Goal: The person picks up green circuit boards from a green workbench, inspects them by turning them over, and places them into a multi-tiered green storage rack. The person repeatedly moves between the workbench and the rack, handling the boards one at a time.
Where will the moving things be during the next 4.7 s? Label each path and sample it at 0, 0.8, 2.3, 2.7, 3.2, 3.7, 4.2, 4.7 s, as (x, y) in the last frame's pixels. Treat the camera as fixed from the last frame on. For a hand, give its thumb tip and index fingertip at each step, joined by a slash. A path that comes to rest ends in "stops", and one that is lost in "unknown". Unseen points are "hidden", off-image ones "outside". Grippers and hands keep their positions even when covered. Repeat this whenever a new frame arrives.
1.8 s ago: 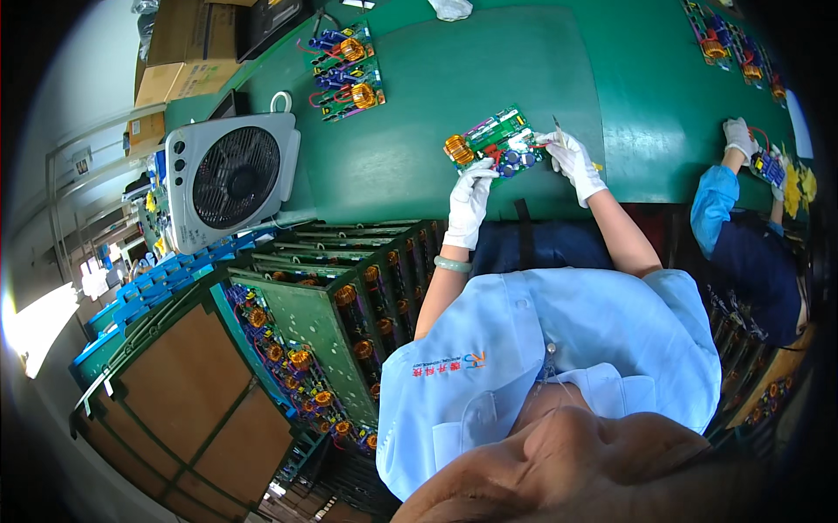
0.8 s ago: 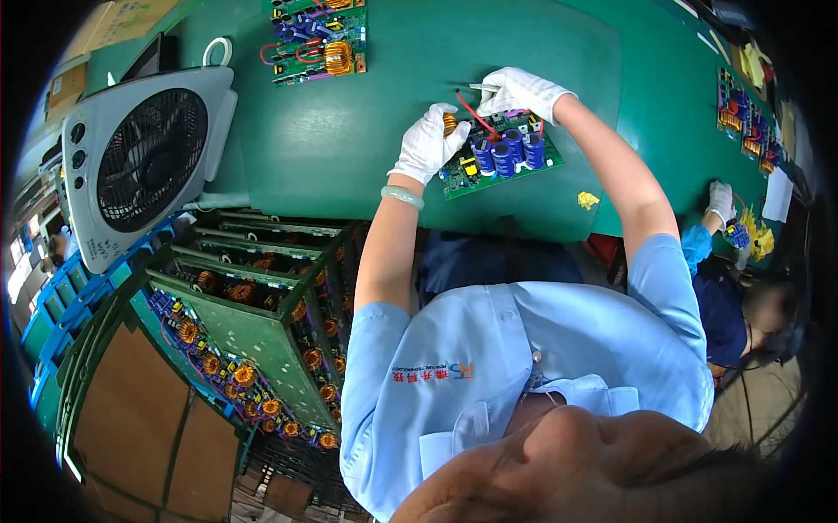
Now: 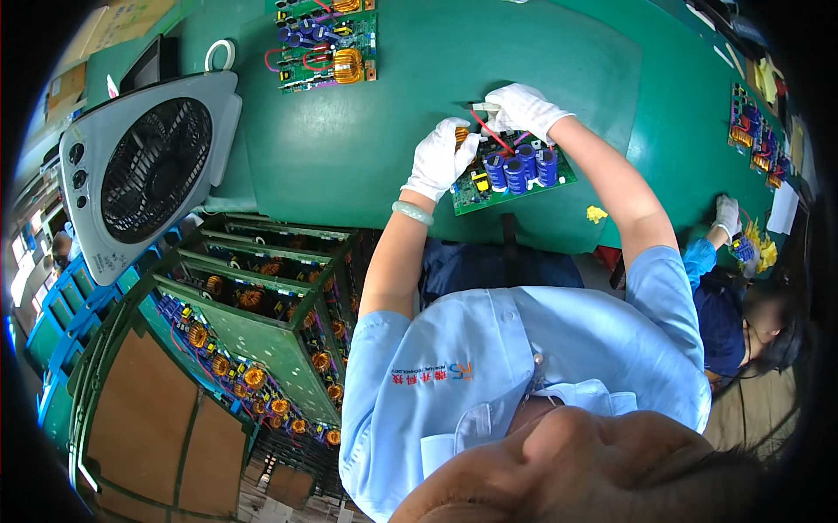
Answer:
green circuit board with blue capacitors and copper coil: (509, 167) (508, 164) (504, 162) (496, 158) (484, 156) (487, 154) (489, 149) (509, 167)
small flat metal blade: (484, 106) (522, 95) (537, 113) (525, 106) (505, 111) (533, 107) (583, 136) hidden
left hand: (478, 140)/(464, 125) (468, 137)/(460, 124) (465, 132)/(457, 121) (454, 131)/(451, 121) (446, 129)/(442, 119) (449, 129)/(447, 120) (453, 127)/(448, 120) (473, 144)/(461, 128)
right hand: (490, 124)/(497, 110) (521, 118)/(526, 113) (538, 132)/(549, 128) (534, 135)/(537, 122) (510, 131)/(523, 123) (528, 140)/(534, 127) (578, 139)/(574, 135) (557, 191)/(563, 171)

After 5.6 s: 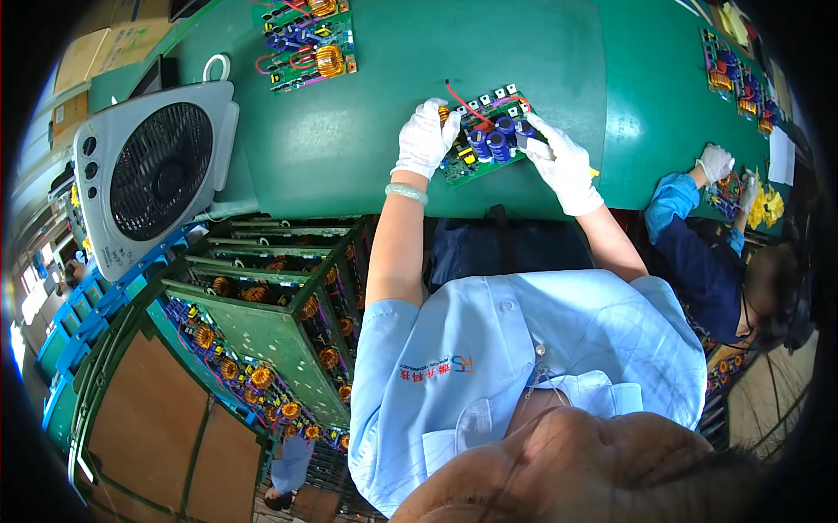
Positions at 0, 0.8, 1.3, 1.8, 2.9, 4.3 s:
green circuit board with blue capacitors and copper coil: (487, 136) (496, 138) (501, 144) (492, 170) (509, 214) (506, 237)
small flat metal blade: hidden hidden (576, 151) (643, 191) (661, 222) (655, 269)
left hand: (456, 117)/(441, 104) (456, 142)/(457, 124) (471, 160)/(467, 140) (480, 233)/(470, 204) (496, 287)/(468, 248) (484, 284)/(453, 261)
right hand: (531, 147)/(534, 119) (533, 160)/(537, 144) (574, 160)/(579, 149) (616, 193)/(598, 162) (634, 225)/(613, 191) (626, 273)/(614, 250)

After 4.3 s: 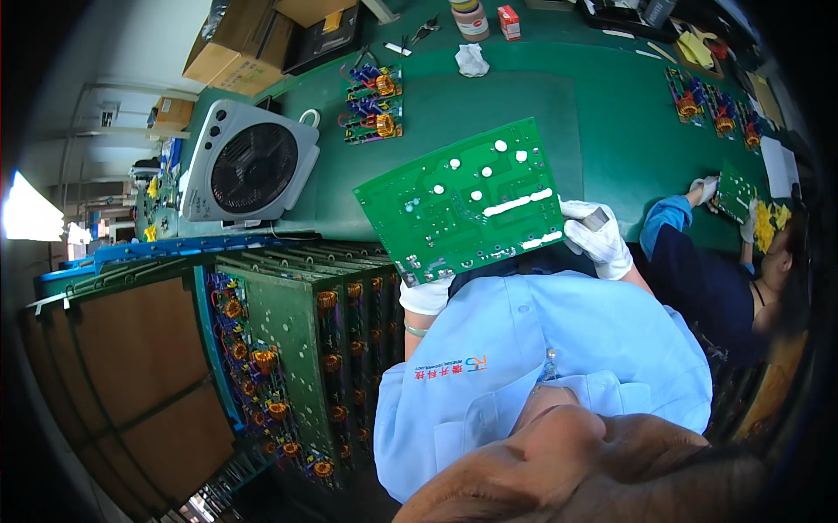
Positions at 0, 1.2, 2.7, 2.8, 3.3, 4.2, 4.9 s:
green circuit board with blue capacitors and copper coil: (462, 200) (442, 170) (475, 192) (476, 193) (478, 198) stops
small flat metal blade: (594, 220) (574, 264) hidden hidden hidden hidden hidden
left hand: (457, 257)/(432, 230) (467, 174)/(457, 158) (413, 211)/(411, 205) (421, 200)/(418, 192) (458, 204)/(460, 183) (431, 177)/(445, 167) (473, 202)/(471, 179)
right hand: (566, 226)/(549, 207) (558, 258)/(555, 240) (495, 199)/(492, 176) (495, 199)/(493, 177) (495, 199)/(496, 175) (504, 204)/(501, 176) (504, 206)/(505, 178)

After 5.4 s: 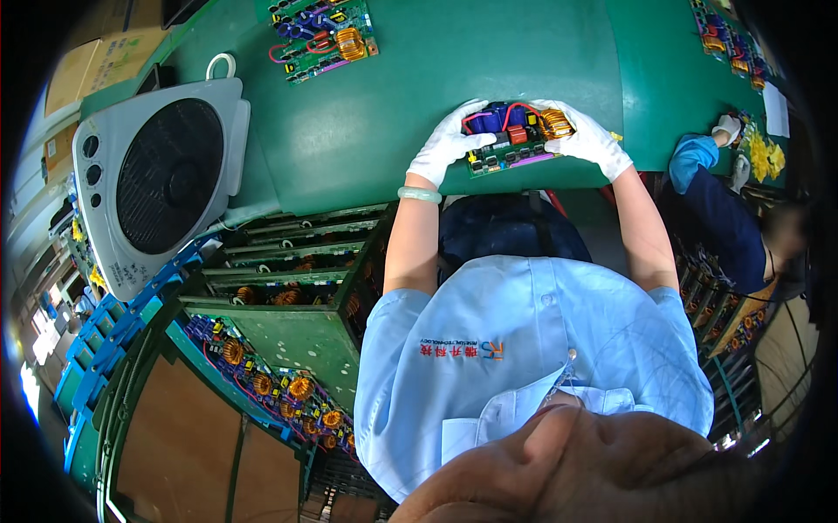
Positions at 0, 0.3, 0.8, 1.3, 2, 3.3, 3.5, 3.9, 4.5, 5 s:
left hand: (491, 138)/(483, 106) (492, 135)/(482, 105) (468, 136)/(458, 110) (489, 158)/(466, 110) (423, 130)/(417, 114) (452, 131)/(463, 141) (453, 132)/(460, 139) (533, 152)/(498, 91) (540, 140)/(512, 109) (510, 139)/(492, 105)

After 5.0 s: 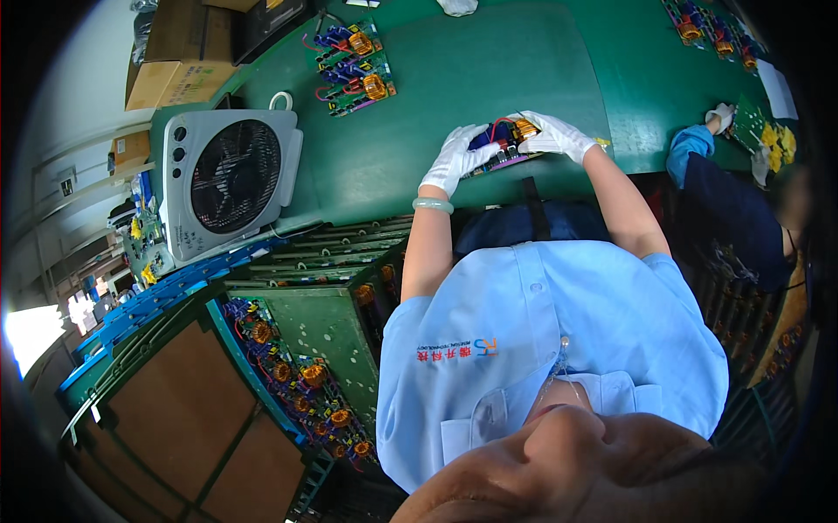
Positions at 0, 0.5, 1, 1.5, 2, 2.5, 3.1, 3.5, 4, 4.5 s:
green circuit board with blue capacitors and copper coil: (500, 145) (498, 147) (495, 134) (508, 116) (531, 126) (525, 127) (520, 139) (506, 152) (470, 159) (411, 216)
small flat metal blade: hidden hidden (525, 97) hidden hidden hidden hidden hidden hidden (561, 131)
left hand: (498, 151)/(485, 127) (434, 147)/(434, 139) (443, 234)/(448, 222) (436, 252)/(468, 160) (446, 252)/(476, 154) (438, 266)/(477, 158) (445, 203)/(474, 147) (434, 200)/(467, 129) (418, 212)/(447, 149) (409, 263)/(412, 215)
right hand: (521, 149)/(515, 120) (521, 151)/(518, 125) (509, 121)/(505, 117) (574, 126)/(550, 122) (594, 150)/(573, 137) (577, 120)/(556, 136) (589, 155)/(560, 146) (579, 135)/(542, 145) (543, 150)/(519, 124) (576, 125)/(540, 124)

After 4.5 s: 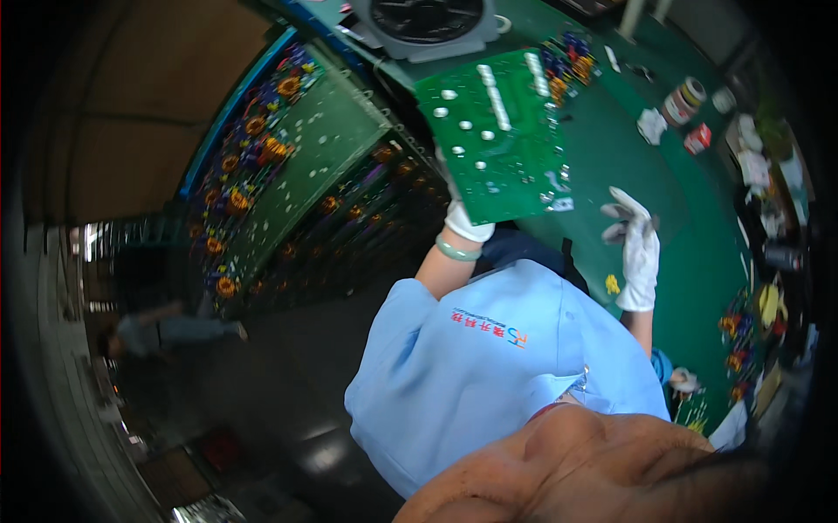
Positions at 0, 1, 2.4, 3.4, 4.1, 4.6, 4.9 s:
small flat metal blade: (625, 209) (539, 212) (544, 211) (580, 244) (556, 216) stops
left hand: (458, 151)/(499, 136) (444, 169)/(484, 154) (455, 169)/(493, 156) (459, 178)/(486, 161) (460, 162)/(493, 148) stops
right hand: (638, 213)/(617, 196) (557, 234)/(564, 228) (559, 230)/(569, 228) (595, 245)/(590, 232) (565, 239)/(573, 228) stops

